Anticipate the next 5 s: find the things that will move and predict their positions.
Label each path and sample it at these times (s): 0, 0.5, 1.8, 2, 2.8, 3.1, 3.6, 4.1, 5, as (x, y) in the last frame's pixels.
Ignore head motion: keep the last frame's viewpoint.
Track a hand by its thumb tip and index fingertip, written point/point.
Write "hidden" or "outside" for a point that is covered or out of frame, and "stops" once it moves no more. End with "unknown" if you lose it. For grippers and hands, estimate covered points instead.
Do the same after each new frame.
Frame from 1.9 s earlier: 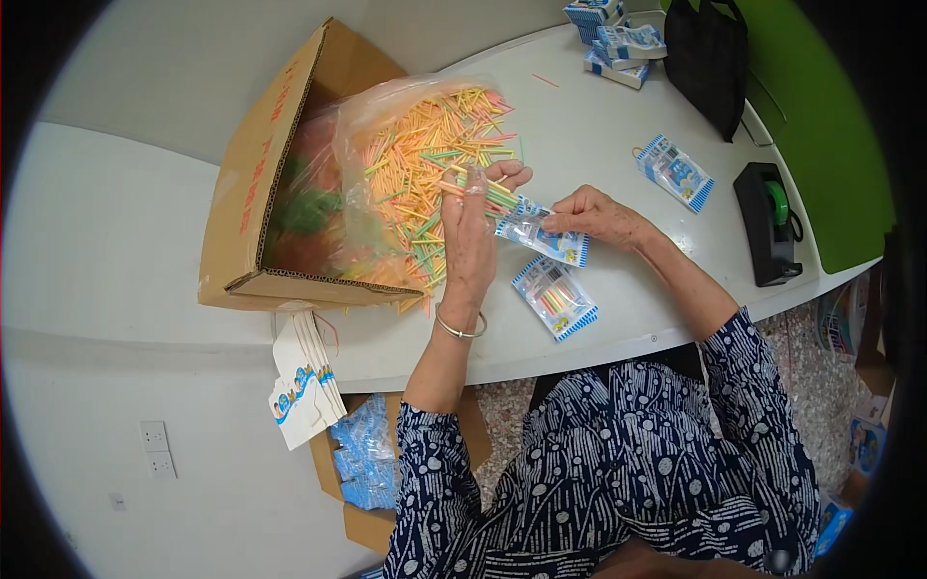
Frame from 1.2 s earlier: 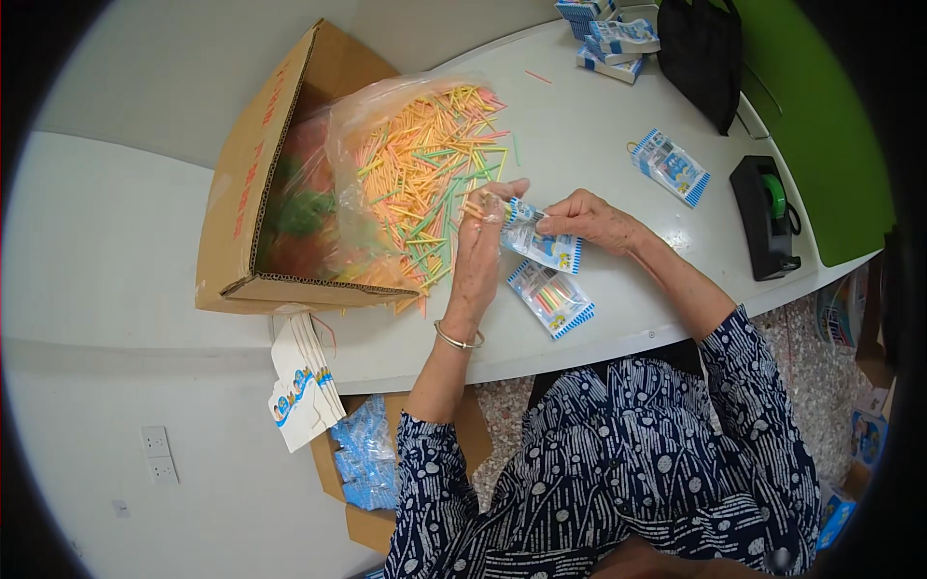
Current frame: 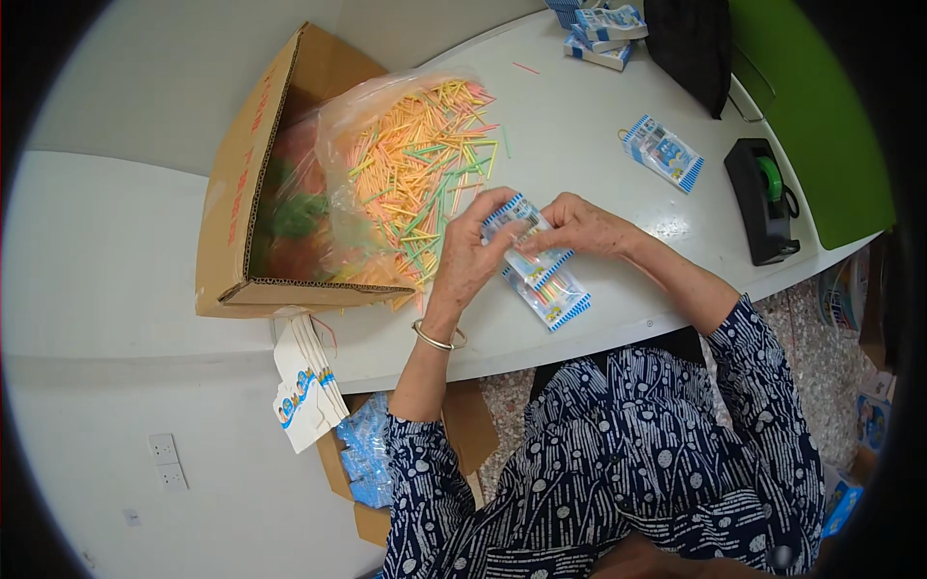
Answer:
blue and clear plastic packet: (526, 240) (536, 280) stops
blue and clear plastic packet: (663, 152) (663, 152) (655, 150) (650, 141) (630, 165) (611, 177) (547, 182) (546, 204) (547, 205)
bunch of colorful thin sticks: (527, 249) (539, 282) stops
bunch of colorful thin sticks: hidden hidden hidden (420, 147) (419, 162) (438, 183) (435, 179) (457, 178) (468, 173)
left hand: (519, 227)/(514, 200) (527, 268)/(524, 247) (463, 168)/(439, 160) (454, 162)/(442, 159) (429, 157)/(436, 160) (437, 171)/(445, 173) (450, 170)/(452, 168) (474, 169)/(475, 167) (469, 151)/(494, 150)
right hand: (524, 250)/(532, 256) (596, 193)/(604, 168) (666, 127)/(671, 124) (656, 127)/(661, 119) (632, 151)/(638, 155) (612, 156)/(615, 162) (546, 160)/(550, 172) (540, 181)/(547, 191) (545, 176)/(548, 194)

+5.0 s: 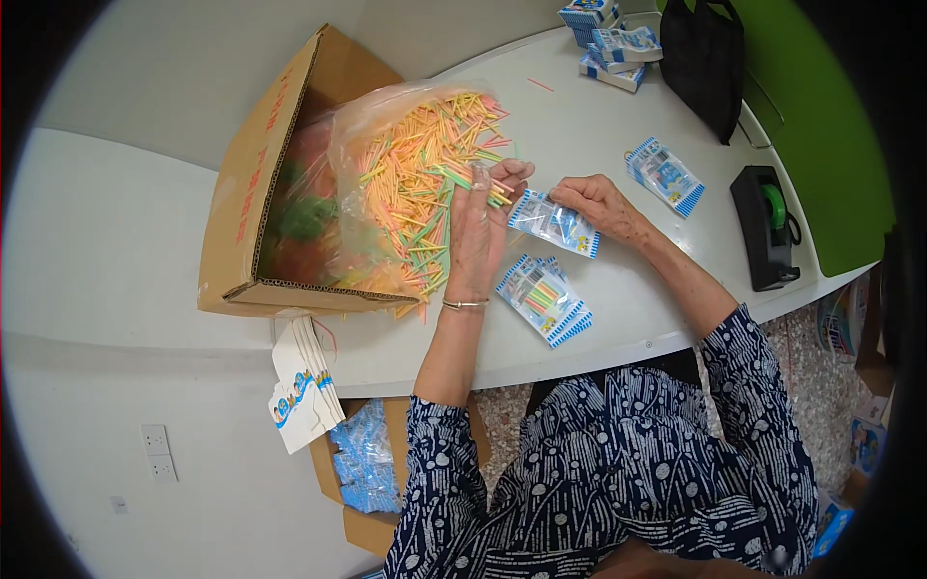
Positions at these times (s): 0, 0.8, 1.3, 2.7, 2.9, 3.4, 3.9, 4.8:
blue and clear plastic packet: (555, 223) (554, 227) (551, 230) (545, 198) (559, 172) (560, 170) (547, 187) (538, 213)
bunch of colorful thin sticks: (478, 187) (485, 194) (482, 198) (547, 204) (562, 185) (564, 183) (552, 198) (542, 223)
small bunch of pink and green sticks: hidden hidden hidden hidden hidden hidden (485, 206) (501, 157)
left hand: (481, 166)/(505, 165) (502, 183)/(531, 173) (490, 181)/(520, 170) (530, 202)/(517, 163) (521, 232)/(505, 203) (483, 214)/(485, 202) (482, 224)/(495, 207) (507, 154)/(494, 126)
right hand: (554, 194)/(555, 212) (554, 194)/(548, 207) (551, 199)/(545, 212) (554, 222)/(551, 220) (564, 186)/(560, 192) (563, 185)/(558, 189) (558, 192)/(550, 201) (552, 219)/(540, 228)

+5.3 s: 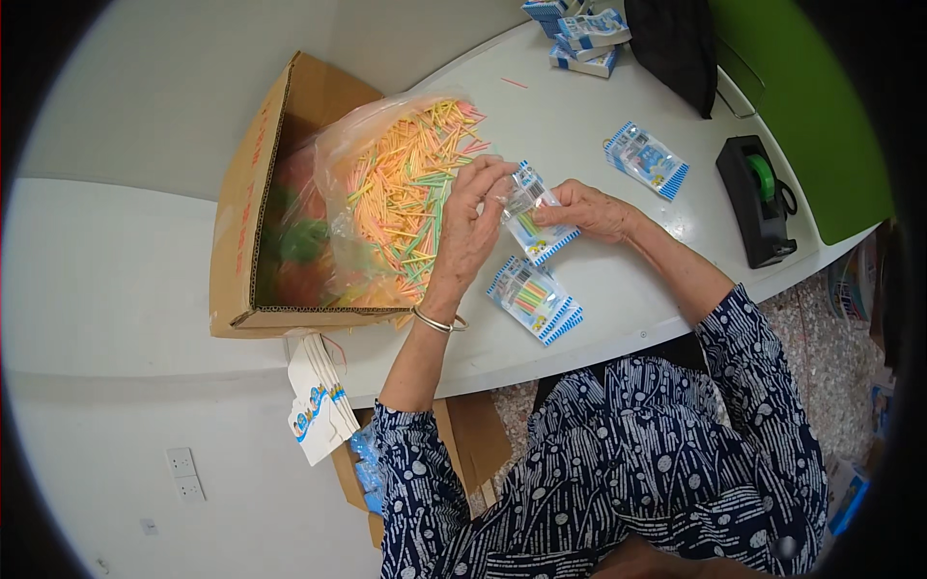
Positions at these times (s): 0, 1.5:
blue and clear plastic packet: (535, 213) (516, 309)
bunch of colorful thin sticks: (536, 223) (515, 313)
small bunch of pink and green sticks: (519, 200) (512, 308)
left hand: (507, 186)/(511, 167) (428, 224)/(420, 207)
right hand: (534, 218)/(524, 225) (631, 144)/(638, 135)

